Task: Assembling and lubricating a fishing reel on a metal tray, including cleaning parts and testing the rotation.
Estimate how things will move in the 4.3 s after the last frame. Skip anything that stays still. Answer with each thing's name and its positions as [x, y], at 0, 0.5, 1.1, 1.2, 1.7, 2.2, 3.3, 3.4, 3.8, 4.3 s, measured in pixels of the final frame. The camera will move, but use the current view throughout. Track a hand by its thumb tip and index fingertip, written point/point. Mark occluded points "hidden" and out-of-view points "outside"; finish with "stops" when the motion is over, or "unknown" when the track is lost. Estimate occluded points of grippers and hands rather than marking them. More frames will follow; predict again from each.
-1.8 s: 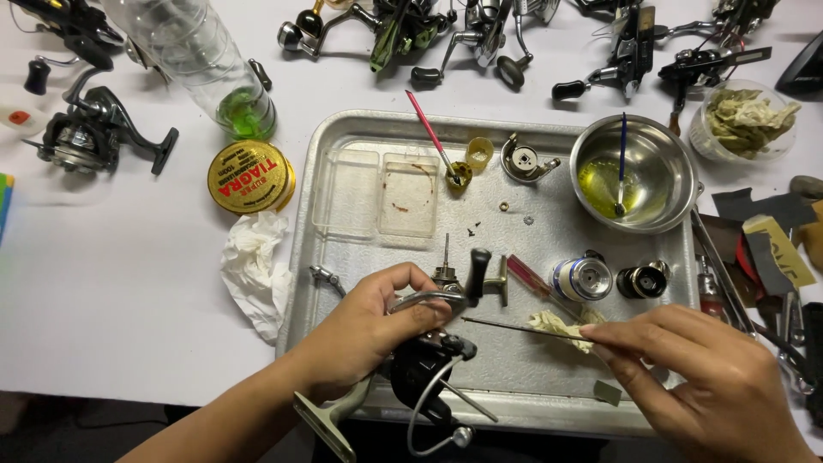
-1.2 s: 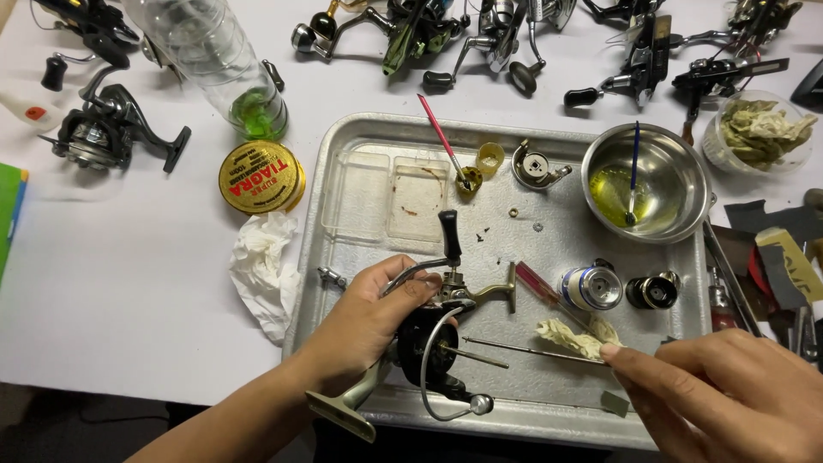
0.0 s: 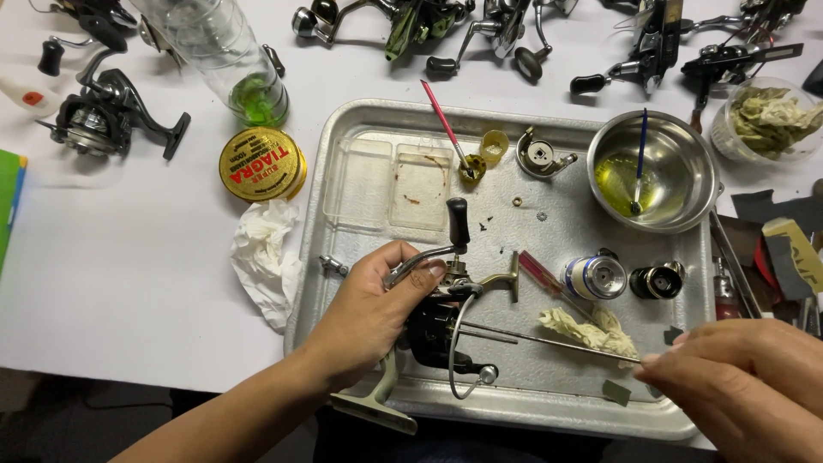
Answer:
black spinning reel with silver foot: [428, 332] [427, 328] [429, 322] [430, 325] [429, 323] [434, 330] [411, 322] [371, 307] [318, 291] [375, 311]
long screwdriver with clear and red handle: [585, 349] [609, 345] [615, 347] [615, 345] [616, 342] [615, 347] [600, 339] [592, 345] [497, 367] [503, 366]
left hand: [440, 267]/[432, 280] [436, 266]/[425, 280] [436, 260]/[433, 276] [439, 263]/[432, 278] [436, 258]/[426, 284] [444, 269]/[419, 292] [416, 258]/[393, 283] [370, 241]/[360, 264] [295, 237]/[304, 244] [369, 262]/[373, 269]
right hand: [650, 381]/[638, 357] [655, 375]/[671, 339] [659, 370]/[673, 340] [664, 370]/[674, 336] [657, 367]/[677, 343] [661, 372]/[673, 340] [672, 367]/[670, 347] [649, 367]/[651, 352] [518, 371]/[534, 361] [591, 302]/[584, 260]

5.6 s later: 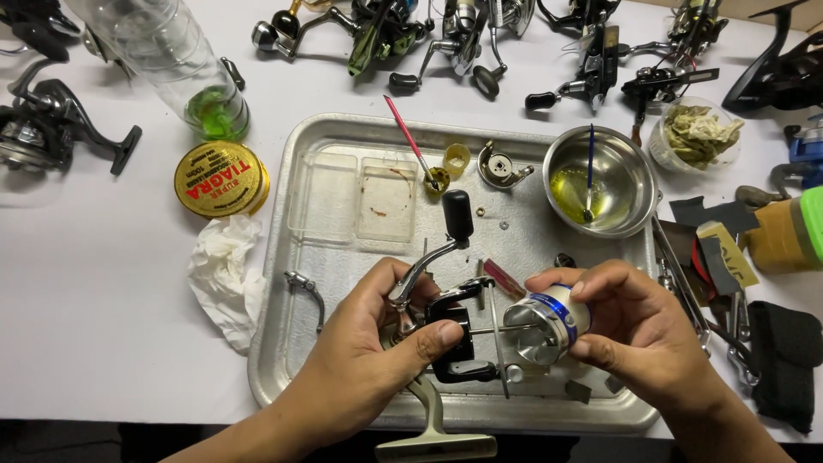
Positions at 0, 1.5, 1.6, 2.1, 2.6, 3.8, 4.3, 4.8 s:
black spinning reel with silver foot: [435, 337] [444, 331] [440, 329] [428, 325] [431, 326] [407, 316] stops
silver and blue spool with white line: [547, 325] [530, 334] [523, 329] [488, 330] [489, 344] [465, 311] stops
small black drag knob: [564, 262] [564, 262] [564, 262] [564, 262] [564, 262] [571, 270] [560, 300] [526, 299]
left hand: [455, 328]/[433, 304] [466, 355]/[442, 306] [463, 354]/[439, 308] [447, 342]/[423, 303] [451, 347]/[431, 310] [414, 307]/[404, 286] stops
right hand: [578, 345]/[585, 303] [546, 368]/[540, 308] [531, 373]/[528, 311] [501, 368]/[502, 305] [513, 344]/[519, 328] [567, 280]/[560, 256] [554, 326]/[566, 304] [533, 318]/[532, 297]

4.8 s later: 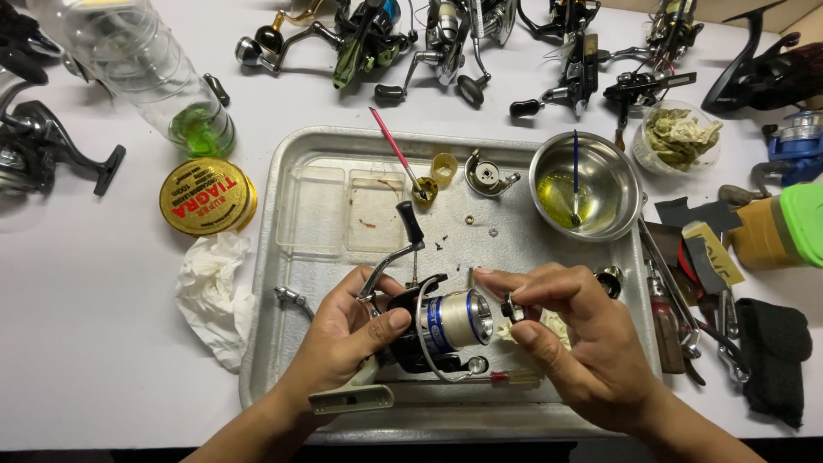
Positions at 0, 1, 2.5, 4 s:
small black drag knob: [512, 309] [498, 321] [498, 333] [484, 322]
left hand: [405, 315]/[399, 297] [409, 320]/[396, 300] [414, 330]/[397, 312] [398, 299]/[396, 291]
right hand: [521, 326]/[520, 305] [509, 333]/[509, 319] [507, 347]/[506, 327] [528, 278]/[524, 265]

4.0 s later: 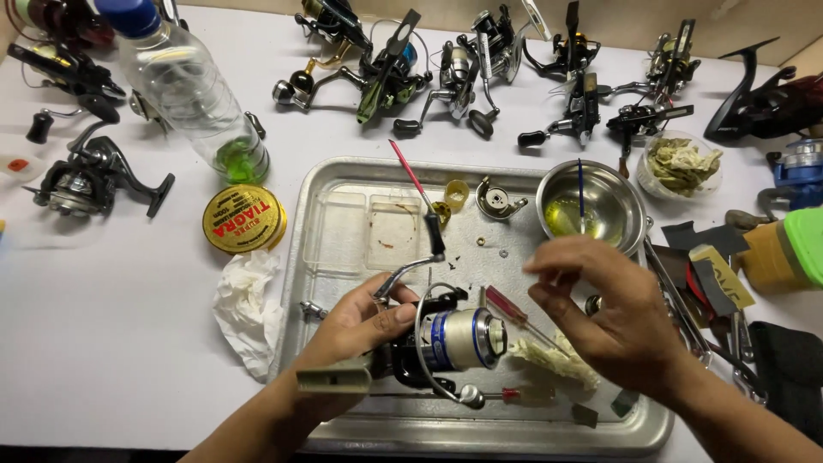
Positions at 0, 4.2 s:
left hand: [415, 312]/[413, 306] [330, 296]/[343, 301]
right hand: [534, 293]/[531, 281] [471, 67]/[467, 100]

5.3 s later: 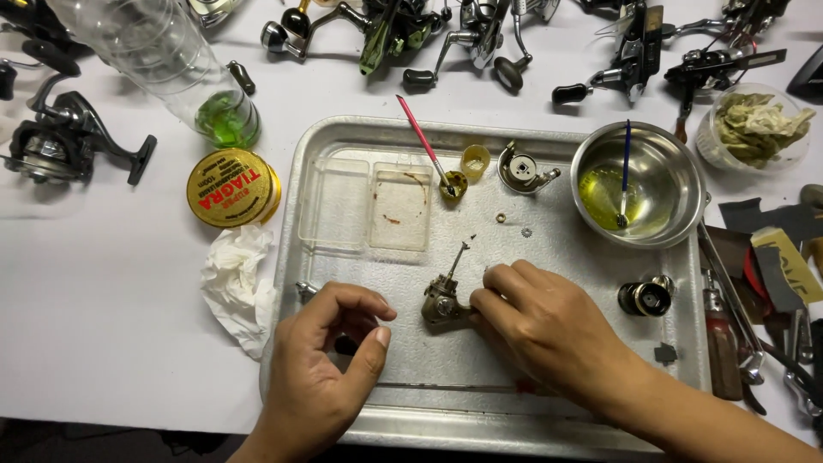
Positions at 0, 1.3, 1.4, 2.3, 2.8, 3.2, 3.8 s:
small bronze reel body with shaft: [445, 306] [389, 302] [387, 295] [441, 327] [448, 312] stops
tiny screw: [484, 266] [484, 266] [483, 272] [474, 322] [472, 311] [478, 306] [479, 305]
left hand: [384, 329]/[385, 315] [396, 314]/[373, 295] [398, 309]/[374, 287] [462, 351]/[439, 330] [468, 339]/[445, 315] [469, 345]/[451, 320] [474, 339]/[468, 316]
right hand: [475, 306]/[487, 307] [493, 279]/[503, 272] [480, 275]/[494, 271] [476, 319]/[476, 317] [477, 310]/[472, 305] [481, 312]/[477, 304] [479, 312]/[486, 306]

